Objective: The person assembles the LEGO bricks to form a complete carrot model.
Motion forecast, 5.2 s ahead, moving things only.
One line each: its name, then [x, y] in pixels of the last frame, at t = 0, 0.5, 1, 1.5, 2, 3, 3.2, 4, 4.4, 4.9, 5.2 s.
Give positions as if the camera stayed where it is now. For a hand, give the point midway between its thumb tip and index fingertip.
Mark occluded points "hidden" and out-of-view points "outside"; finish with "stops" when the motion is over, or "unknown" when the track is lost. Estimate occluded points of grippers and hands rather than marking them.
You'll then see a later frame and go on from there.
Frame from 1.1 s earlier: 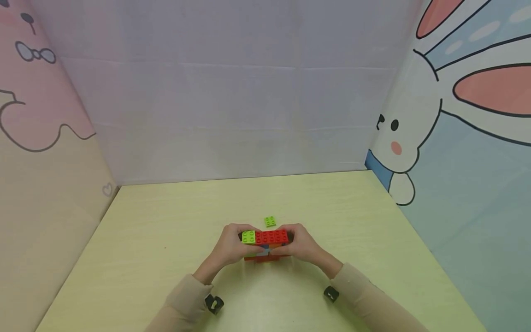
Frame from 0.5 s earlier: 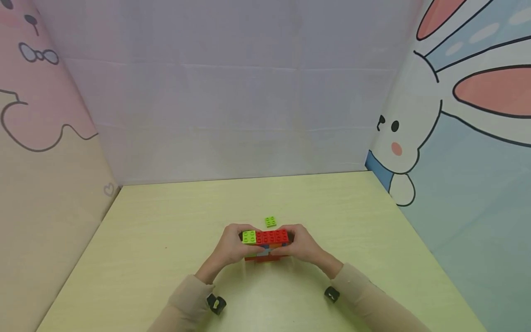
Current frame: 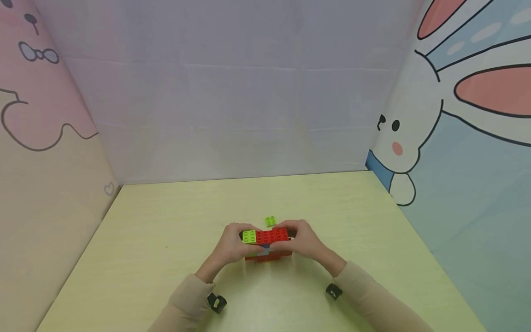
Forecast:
small lime green LEGO brick: [270, 221] [270, 221] [270, 221] [271, 219] [272, 222] [285, 219] [287, 218] [289, 228] [289, 234] stops
right hand: [270, 237] [278, 216] [273, 220] [269, 221] [270, 222] [283, 219] [285, 218] [286, 229] [284, 235] stops

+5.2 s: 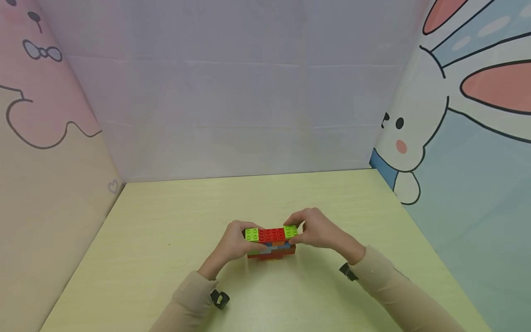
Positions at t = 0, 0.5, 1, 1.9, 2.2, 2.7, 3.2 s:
small lime green LEGO brick: [290, 231] [291, 231] [290, 232] [290, 233] [291, 232] [289, 232] [287, 211]
multicolored LEGO carrot model: [270, 244] [271, 244] [270, 245] [271, 245] [272, 245] [270, 244] [270, 232]
left hand: [265, 241] [265, 241] [265, 242] [265, 242] [265, 244] [259, 246] [250, 234]

